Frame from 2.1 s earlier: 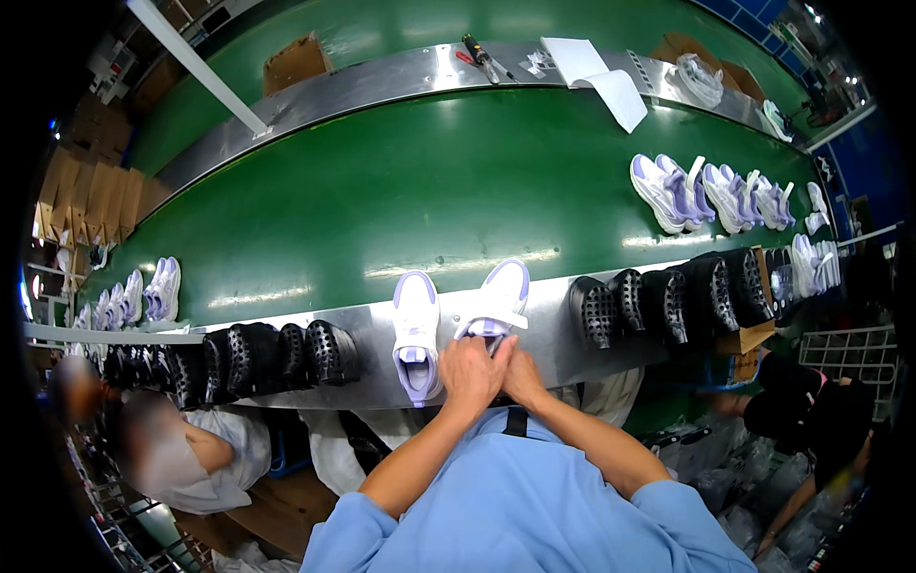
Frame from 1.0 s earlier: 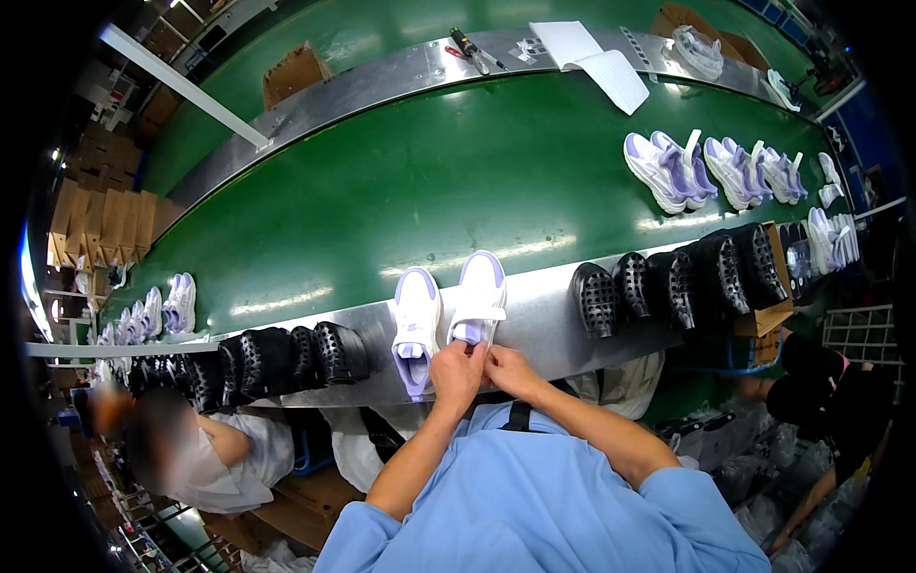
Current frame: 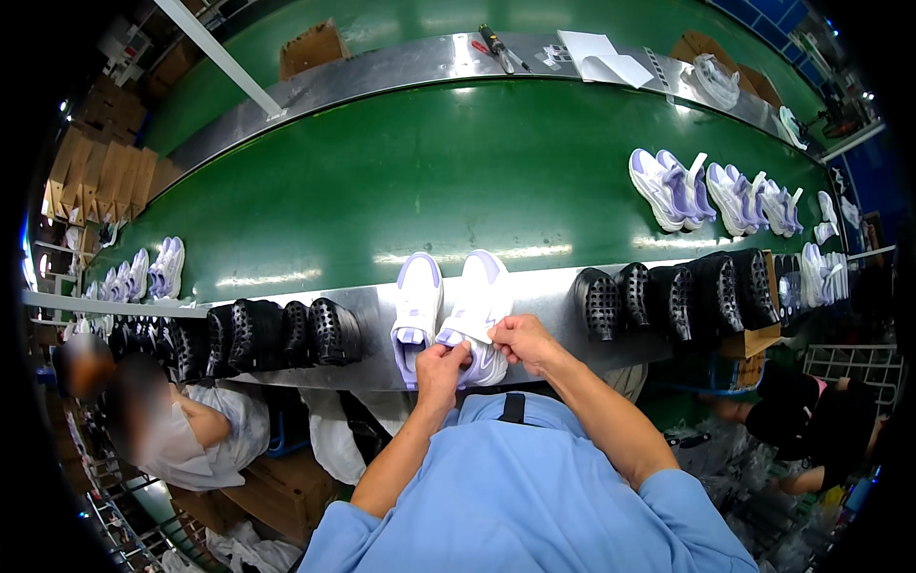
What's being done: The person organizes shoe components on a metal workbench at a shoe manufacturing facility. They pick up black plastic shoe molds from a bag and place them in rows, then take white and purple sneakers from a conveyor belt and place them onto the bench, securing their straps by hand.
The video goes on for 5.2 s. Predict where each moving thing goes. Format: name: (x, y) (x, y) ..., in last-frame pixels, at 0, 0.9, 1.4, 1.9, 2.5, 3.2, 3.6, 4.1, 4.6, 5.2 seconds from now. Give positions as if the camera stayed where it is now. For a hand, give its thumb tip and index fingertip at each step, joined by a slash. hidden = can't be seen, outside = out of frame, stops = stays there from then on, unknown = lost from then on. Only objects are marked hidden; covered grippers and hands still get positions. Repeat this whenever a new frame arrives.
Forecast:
white and purple sneaker: (417, 314) (417, 314) (417, 314) (417, 314) (419, 302) (414, 258) (373, 214) (352, 230) stops
white and purple sneaker: (477, 315) (486, 310) (482, 306) (470, 312) (473, 291) (462, 261) (414, 218) (391, 223) stops
white and purple sneaker: (655, 189) (655, 189) (655, 189) (655, 189) (655, 189) (655, 189) (655, 189) (630, 188) (586, 177) (437, 304)
white and purple sneaker: (686, 188) (686, 188) (686, 188) (686, 188) (686, 188) (686, 188) (686, 188) (667, 182) (626, 182) (477, 283)
left hand: (467, 343)/(469, 349) (470, 345)/(466, 339) (477, 344)/(471, 335) (431, 387)/(439, 369) (453, 377)/(451, 366) (443, 313)/(437, 304) (396, 280)/(395, 248) (410, 386)/(405, 373) (436, 372)/(430, 358) (451, 305)/(435, 265)
right hand: (486, 332)/(491, 339) (492, 350)/(507, 342) (491, 344)/(505, 341) (480, 347)/(495, 346) (424, 341)/(416, 333) (533, 355)/(536, 347) (538, 330)/(545, 319) (650, 205)/(662, 207) (606, 181)/(618, 183) (474, 322)/(490, 308)

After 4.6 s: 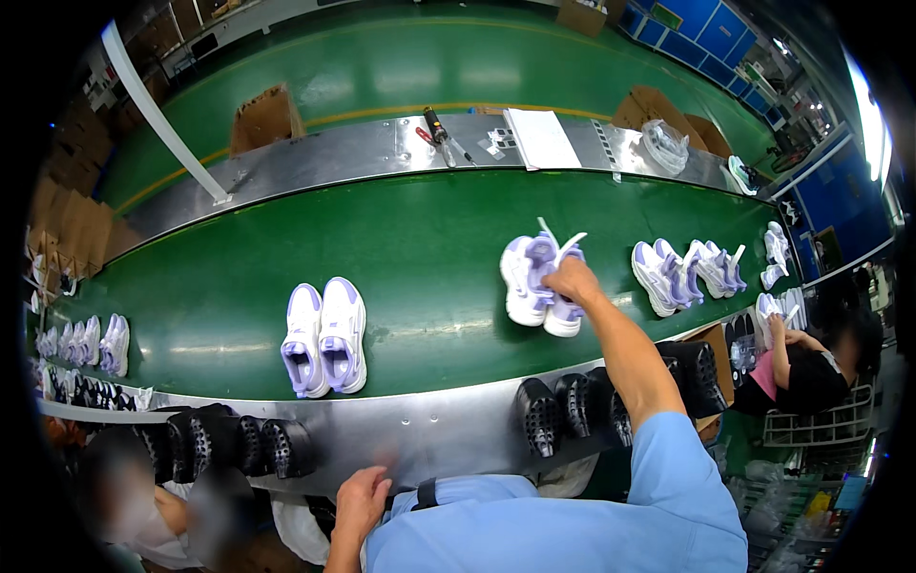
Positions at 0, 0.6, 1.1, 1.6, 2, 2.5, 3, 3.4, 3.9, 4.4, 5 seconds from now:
white and purple sneaker: (525, 281) (383, 421) (382, 414) (382, 414) (382, 414) (382, 414) (382, 414) (411, 414) (402, 416) stops
white and purple sneaker: (565, 286) (418, 410) (433, 433) (419, 413) (423, 414) (444, 405) (446, 399) (455, 399) (437, 433) stops
black perforated plastic shoe mold: hidden (580, 402) (582, 397) (493, 477) (452, 441) (453, 414) (453, 408) hidden hidden hidden hidden
black perforated plastic shoe mold: (249, 444) (249, 444) (249, 444) (249, 444) (249, 444) (249, 444) (249, 444) (249, 444) (252, 446) (358, 458) (416, 470)
left hand: (388, 483)/(381, 471) (395, 428)/(377, 386) (413, 442)/(415, 430) (492, 459)/(493, 426) (425, 400)/(419, 388) (449, 426)/(427, 374) (443, 436)/(418, 410) (412, 440)/(398, 417) (257, 459)/(243, 458) (369, 497)/(346, 481) (398, 430)/(394, 422)
right hand: (546, 284)/(558, 281) (419, 440)/(434, 425) (577, 424)/(601, 417) (507, 502)/(517, 481) (462, 458)/(482, 453) (462, 430)/(479, 407) (458, 411)/(475, 401) (463, 419)/(480, 407) (449, 466)/(462, 461) (374, 471)/(375, 470) (416, 491)/(445, 480)

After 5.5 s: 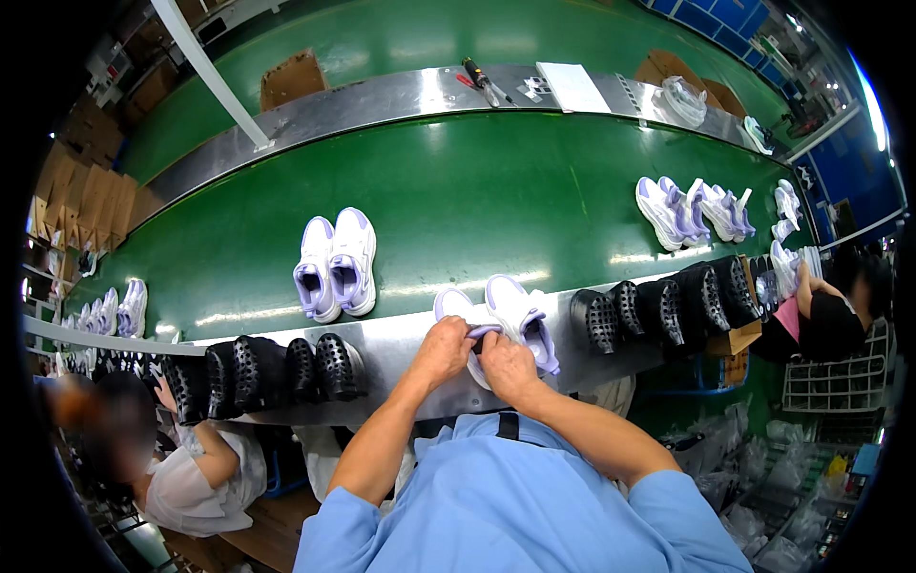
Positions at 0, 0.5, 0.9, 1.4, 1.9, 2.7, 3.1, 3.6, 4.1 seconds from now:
white and purple sneaker: (464, 328) (463, 335) (459, 332) (457, 328) (465, 318) (453, 339) (459, 365) (452, 380) (452, 391)
left hand: (470, 341)/(466, 338) (459, 352)/(446, 324) (444, 360)/(442, 331) (441, 349)/(428, 332) (466, 357)/(467, 346) (430, 370)/(416, 345) (417, 374)/(408, 339) (413, 381)/(419, 339) (415, 389)/(423, 348)
right hand: (488, 355)/(495, 347) (478, 352)/(491, 338) (464, 343)/(480, 327) (451, 343)/(437, 331) (478, 299)/(471, 306) (469, 356)/(470, 350) (481, 400)/(469, 384) (460, 381)/(465, 375) (446, 387)/(451, 375)

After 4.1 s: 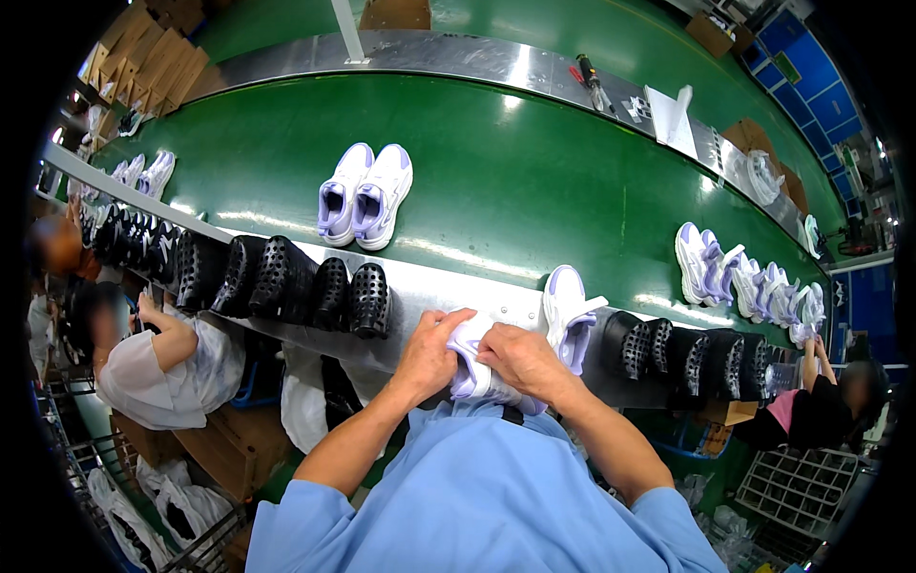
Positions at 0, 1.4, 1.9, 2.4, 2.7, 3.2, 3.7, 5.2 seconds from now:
white and purple sneaker: (484, 364) (463, 304) (463, 304) (463, 304) (463, 304) (463, 304) (463, 304) (482, 303)
white and purple sneaker: (568, 315) (556, 318) (562, 317) (556, 310) (552, 307) (551, 330) (543, 324) (531, 321)
left hand: (444, 349)/(468, 312) (517, 338)/(508, 320) (516, 328)/(504, 324) (536, 331)/(520, 335) (529, 339)/(513, 343) (520, 335)/(506, 341) (510, 332)/(505, 343) (478, 368)/(486, 354)
right hand: (480, 358)/(489, 348) (532, 353)/(548, 349) (534, 341)/(536, 322) (518, 342)/(521, 353) (516, 342)/(521, 350) (552, 310)/(545, 325) (536, 326)/(541, 335) (524, 351)/(529, 355)

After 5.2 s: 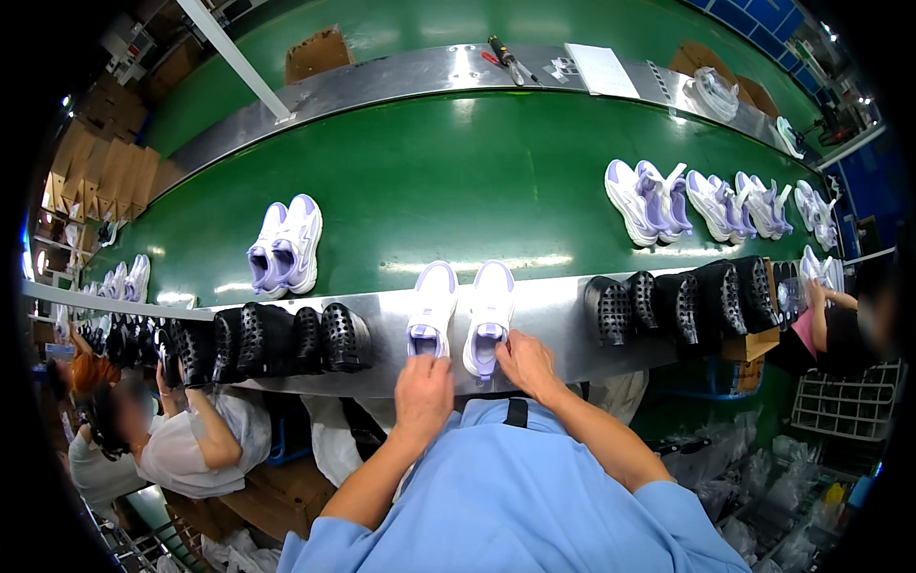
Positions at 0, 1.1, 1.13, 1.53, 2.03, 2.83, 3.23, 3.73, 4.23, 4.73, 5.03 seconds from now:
white and purple sneaker: (431, 312) (394, 218) (390, 219) (366, 232) stops
white and purple sneaker: (490, 315) (435, 220) (430, 222) (404, 226) stops
white and purple sneaker: (628, 202) (628, 202) (628, 202) (628, 202) (618, 200) (463, 304) stops
white and purple sneaker: (663, 201) (663, 201) (663, 201) (663, 201) (650, 195) (514, 289) (529, 311) (525, 319) (550, 312) stops
black perforated plastic shoe mold: (641, 301) (641, 301) (641, 301) (641, 301) (641, 301) (641, 301) (641, 301) (656, 299) (552, 336) (548, 327) hidden
left hand: (449, 374)/(451, 359) (417, 267)/(419, 251) (410, 267)/(412, 250) (421, 310)/(417, 288) (425, 395)/(419, 383) (505, 312)/(498, 273) (516, 306)/(503, 300) (523, 297)/(501, 302) (560, 321)/(545, 318) (541, 336)/(516, 312) (502, 366)/(478, 343)
right hand: (498, 345)/(508, 348) (520, 338)/(530, 339) (517, 338)/(527, 337) (600, 234)/(615, 234) (637, 215)/(650, 212) (503, 336)/(516, 327) (647, 327)/(669, 324) (646, 333)/(662, 337) (547, 349)/(561, 345) (551, 335)/(567, 329) (553, 333)/(567, 327)

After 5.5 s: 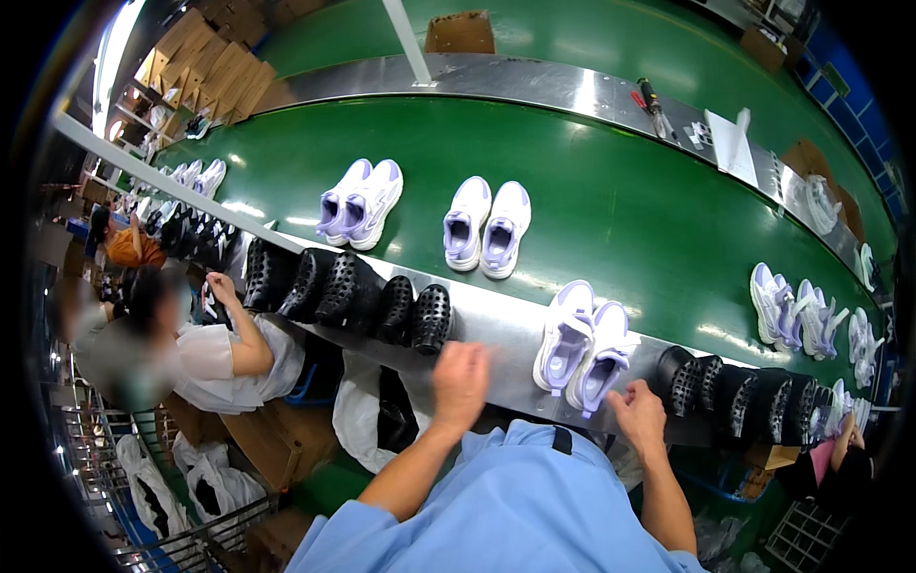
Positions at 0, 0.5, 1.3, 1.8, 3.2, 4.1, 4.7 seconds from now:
white and purple sneaker: (564, 337) (564, 337) (564, 337) (562, 330) (549, 350) (541, 341) (536, 353)
white and purple sneaker: (601, 357) (597, 356) (621, 355) stops
black perforated plastic shoe mold: (395, 308) (394, 302) (544, 396) (572, 360) hidden hidden hidden
left hand: (483, 352)/(481, 346) (409, 336)/(381, 322) (547, 348)/(548, 349) (563, 336)/(562, 326) (534, 366)/(529, 347) (540, 375)/(546, 369) (531, 396)/(509, 367)
right hand: (610, 394)/(628, 391) (579, 401)/(587, 396) (546, 413)/(574, 401) (578, 382)/(593, 386) (553, 356)/(558, 328) (596, 329)/(587, 338) (585, 332)/(571, 334)

